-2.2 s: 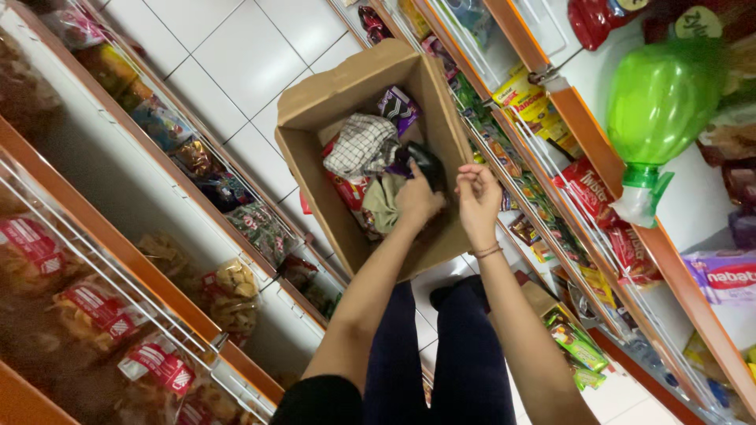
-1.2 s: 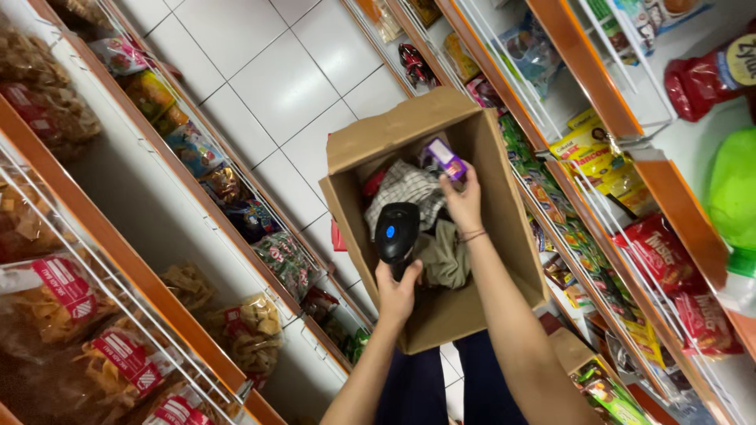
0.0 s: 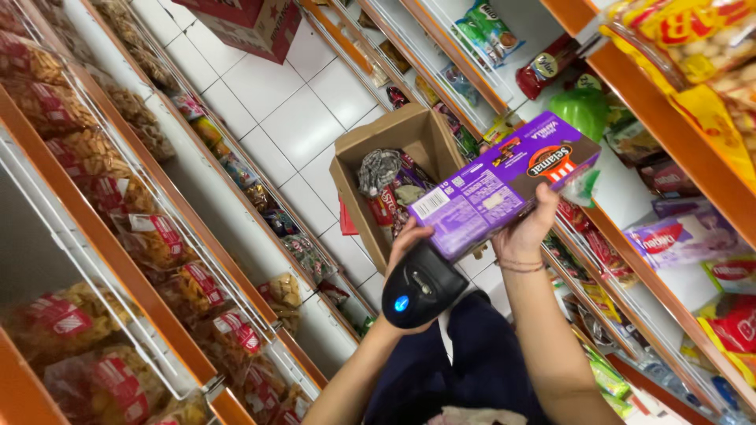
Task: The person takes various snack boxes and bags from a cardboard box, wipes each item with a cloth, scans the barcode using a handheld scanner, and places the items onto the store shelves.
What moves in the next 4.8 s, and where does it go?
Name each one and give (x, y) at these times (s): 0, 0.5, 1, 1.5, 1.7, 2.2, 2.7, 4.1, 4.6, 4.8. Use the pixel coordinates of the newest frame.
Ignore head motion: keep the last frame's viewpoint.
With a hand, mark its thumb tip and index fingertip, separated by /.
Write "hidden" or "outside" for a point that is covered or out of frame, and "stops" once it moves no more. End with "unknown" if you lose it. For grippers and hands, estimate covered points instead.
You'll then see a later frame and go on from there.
black handheld barcode scanner: (422, 287) (466, 278) (479, 287) (441, 233) (412, 195) (398, 187) stops
purple Selamat wafer box: (504, 185) (515, 187) (509, 182) (505, 181) (488, 192) (453, 200) (479, 180) outside outside outside
left hand: (452, 291)/(430, 238) (464, 307)/(460, 270) (461, 307)/(462, 278) (435, 264)/(433, 237) (418, 217)/(406, 196) (406, 202)/(387, 189) (488, 257)/(459, 176) outside outside outside
right hand: (545, 184)/(516, 148) (541, 156)/(523, 134) (517, 148)/(507, 119) (515, 151)/(513, 121) (496, 174)/(501, 146) (464, 193)/(470, 170) (518, 199)/(498, 177) outside outside outside

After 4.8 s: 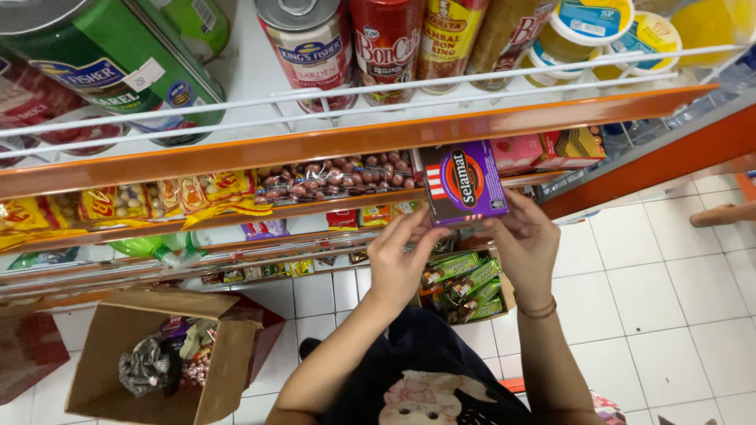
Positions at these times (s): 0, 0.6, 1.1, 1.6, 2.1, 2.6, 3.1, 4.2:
purple Selamat wafer box: (461, 181) (463, 138) (453, 128) (447, 122) (441, 137) stops
left hand: (438, 228)/(426, 202) (431, 163)/(425, 154) (427, 153)/(421, 146) (420, 158)/(412, 153) (493, 187)/(490, 177) (480, 162)/(485, 123) (471, 163)/(483, 131) (401, 266)/(387, 236)
right hand: (488, 215)/(497, 190) (486, 160)/(496, 157) (481, 148)/(489, 143) (484, 147)/(506, 132) (513, 134)/(588, 104) (512, 139)/(586, 108) (511, 141)/(582, 111) (426, 235)/(427, 224)

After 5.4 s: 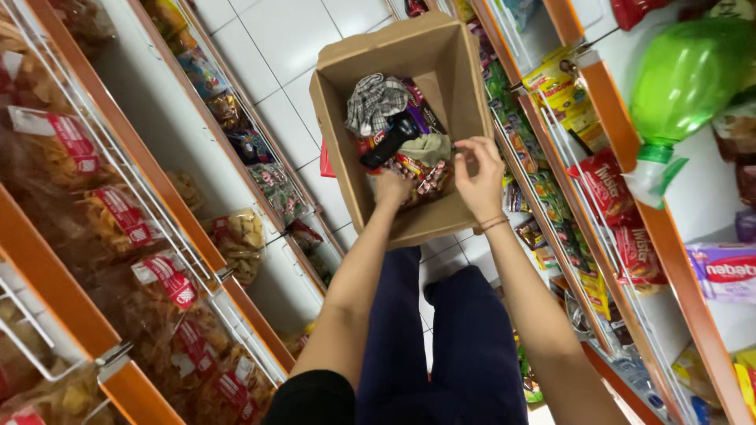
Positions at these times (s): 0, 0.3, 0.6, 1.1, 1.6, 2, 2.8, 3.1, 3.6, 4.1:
Golden City chocolate ball bag: (411, 175) (413, 179) (409, 171) (530, 201) outside outside outside outside outside outside
left hand: (411, 173)/(390, 174) (404, 169)/(401, 179) (398, 171)/(404, 176) (459, 207)/(470, 178) outside outside outside outside outside outside
right hand: (461, 156)/(460, 146) (449, 152)/(446, 143) (438, 157)/(448, 140) (546, 176)/(574, 137) outside outside outside outside outside outside

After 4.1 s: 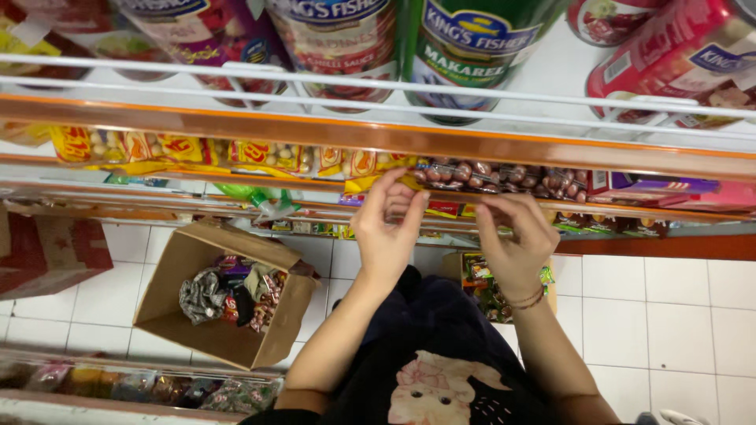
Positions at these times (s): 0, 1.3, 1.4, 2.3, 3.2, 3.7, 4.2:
Golden City chocolate ball bag: (266, 302) (322, 273) (331, 271) (299, 262) (285, 269) (248, 298) (207, 308)
olive green cloth: (259, 279) (259, 279) (259, 279) (259, 279) (254, 270) (198, 295) (219, 307)
left hand: (421, 194)/(405, 168) (316, 271)/(316, 280) (328, 268)/(328, 277) (278, 292)/(283, 281) (249, 291)/(230, 278) (217, 310)/(183, 299) (244, 327)/(219, 315)
right hand: (481, 204)/(486, 197) (313, 260)/(311, 259) (320, 260)/(317, 259) (296, 246)/(296, 244) (270, 247)/(266, 244) (246, 270)/(230, 288) (206, 275)/(193, 284)

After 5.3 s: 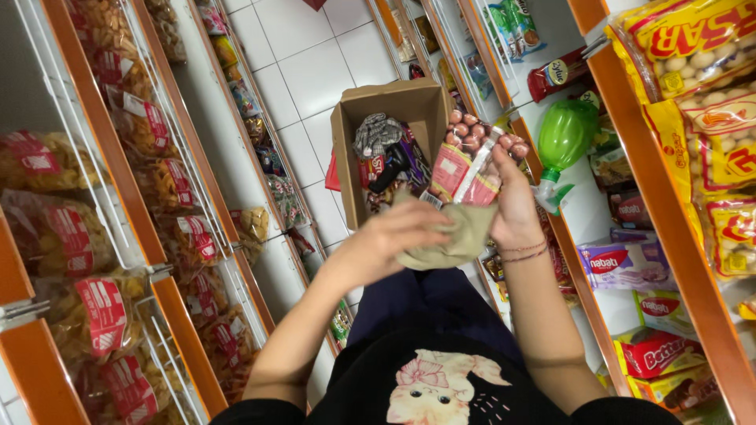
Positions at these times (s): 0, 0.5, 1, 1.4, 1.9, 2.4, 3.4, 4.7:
Golden City chocolate ball bag: (470, 169) (451, 200) (463, 165) (462, 169) (445, 171) (448, 167) (426, 137) (420, 161)
olive green cloth: (449, 234) (464, 164) (464, 195) (392, 183) (378, 172) stops
grey checked cloth: (377, 135) (377, 135) (377, 135) (377, 135) (385, 136) (403, 130) (386, 186) (390, 179)
left hand: (420, 255)/(447, 233) (465, 212)/(468, 162) (442, 250)/(455, 222) (398, 201)/(390, 183) (390, 157)/(378, 127) (400, 150)/(386, 133) (405, 207)/(389, 182) (410, 198)/(399, 152)
right hand: (494, 142)/(467, 133) (483, 166)/(453, 149) (516, 142)/(472, 127) (482, 152)/(472, 142) (458, 155)/(449, 149) (464, 151)/(454, 147) (465, 111)/(430, 100) (434, 147)/(403, 137)

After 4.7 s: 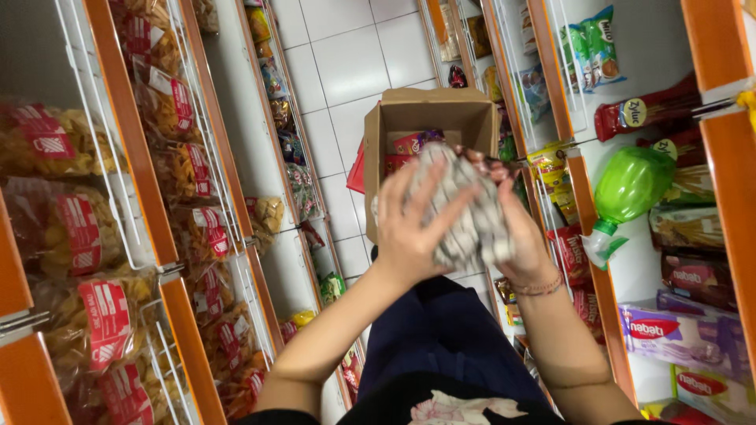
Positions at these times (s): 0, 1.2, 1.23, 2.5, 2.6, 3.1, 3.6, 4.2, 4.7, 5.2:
black handheld barcode scanner: (426, 166) (426, 166) (426, 166) (434, 171) (442, 165) (464, 204) (435, 171) (434, 182) stops
Golden City chocolate ball bag: (482, 189) (494, 168) (493, 168) (500, 179) (500, 174) (509, 163) (508, 164) (519, 184) (619, 235) (731, 395)
grey checked cloth: (455, 213) (415, 147) (416, 149) (413, 154) stops
left hand: (471, 235)/(473, 182) (428, 162)/(405, 128) (433, 160)/(412, 130) (438, 189)/(424, 174) (444, 185)/(433, 165) (475, 222)/(462, 204) (433, 197)/(420, 172) (472, 192)/(480, 169) (584, 298)/(596, 225) (691, 405)/(724, 357)
right hand: (504, 176)/(464, 156) (526, 158)/(506, 145) (524, 158)/(505, 145) (515, 179)/(502, 175) (517, 177)/(501, 173) (526, 165)/(511, 159) (522, 168)/(512, 161) (529, 191)/(519, 184) (630, 297)/(621, 246) (669, 411)/(740, 392)

